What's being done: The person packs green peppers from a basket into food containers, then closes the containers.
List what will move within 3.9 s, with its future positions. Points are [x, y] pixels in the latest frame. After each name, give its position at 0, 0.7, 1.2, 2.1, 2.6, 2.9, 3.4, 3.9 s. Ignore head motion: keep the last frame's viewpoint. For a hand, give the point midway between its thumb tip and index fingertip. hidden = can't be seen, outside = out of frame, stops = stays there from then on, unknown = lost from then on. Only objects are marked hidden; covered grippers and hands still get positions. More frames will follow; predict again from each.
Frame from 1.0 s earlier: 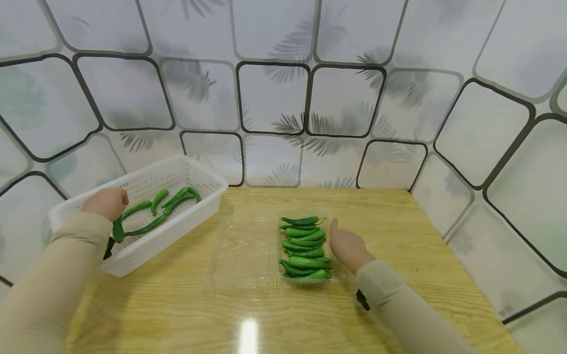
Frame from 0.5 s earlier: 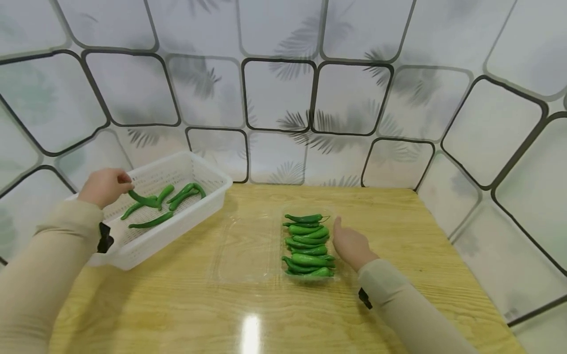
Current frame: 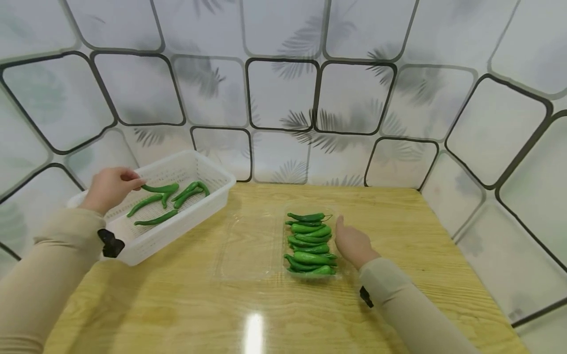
curved green pepper: [160, 189] [196, 188] [242, 204] [309, 239] [311, 246] [312, 248] stops
left hand: [144, 181] [180, 185] [226, 202] [290, 231] [294, 234] [296, 237] [298, 249] [293, 240]

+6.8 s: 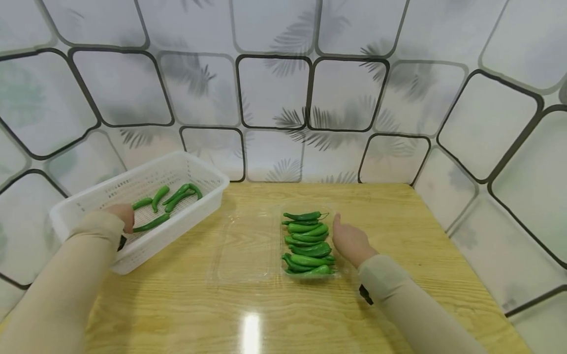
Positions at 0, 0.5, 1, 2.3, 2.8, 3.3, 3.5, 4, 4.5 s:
long dark green pepper: [152, 224] [146, 207] [143, 194] [260, 201] [304, 231] [310, 239] stops

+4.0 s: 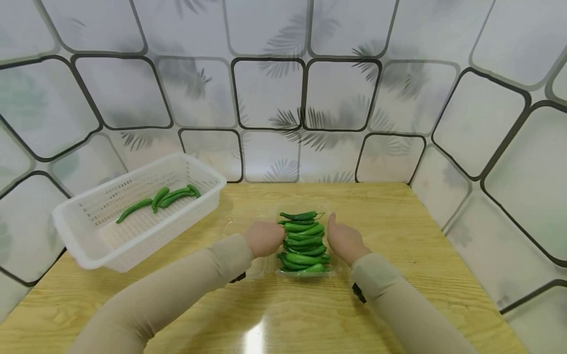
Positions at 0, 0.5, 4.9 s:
slender green pepper: [134, 207] [134, 207] [136, 194]
left hand: [276, 243] [259, 222] [118, 193]

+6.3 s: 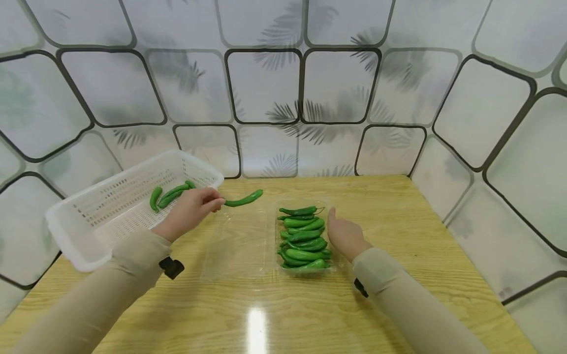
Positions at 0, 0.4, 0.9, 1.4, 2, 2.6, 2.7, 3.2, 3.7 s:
slender green pepper: [245, 201] [279, 220] [302, 228] [304, 233] stops
left hand: [224, 203] [260, 220] [282, 231] [288, 236] [288, 239] [294, 244] [295, 244] [256, 217] [175, 164]

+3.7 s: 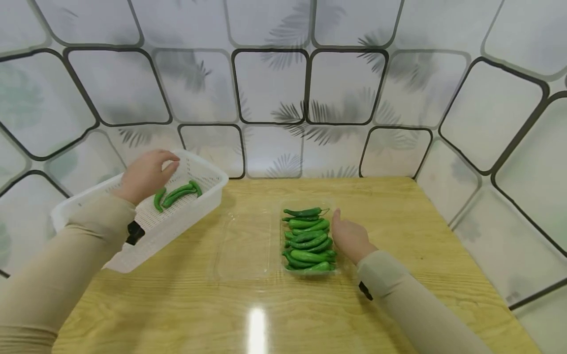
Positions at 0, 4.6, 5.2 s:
short light green pepper: [159, 199] [147, 193] [185, 170]
left hand: [181, 165] [139, 200] [180, 177]

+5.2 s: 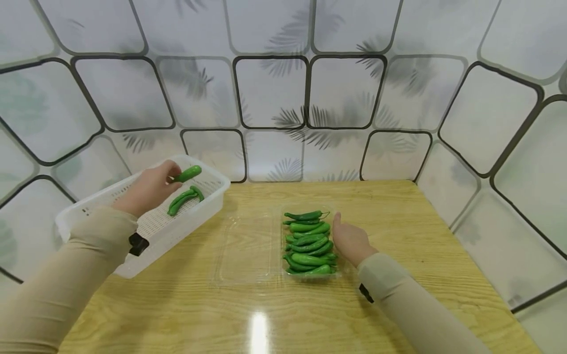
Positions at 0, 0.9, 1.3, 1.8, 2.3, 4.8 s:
short light green pepper: [188, 174] [303, 218] [312, 223] [313, 230] [313, 234] [305, 229]
left hand: [183, 181] [294, 219] [302, 223] [302, 231] [305, 234] unknown

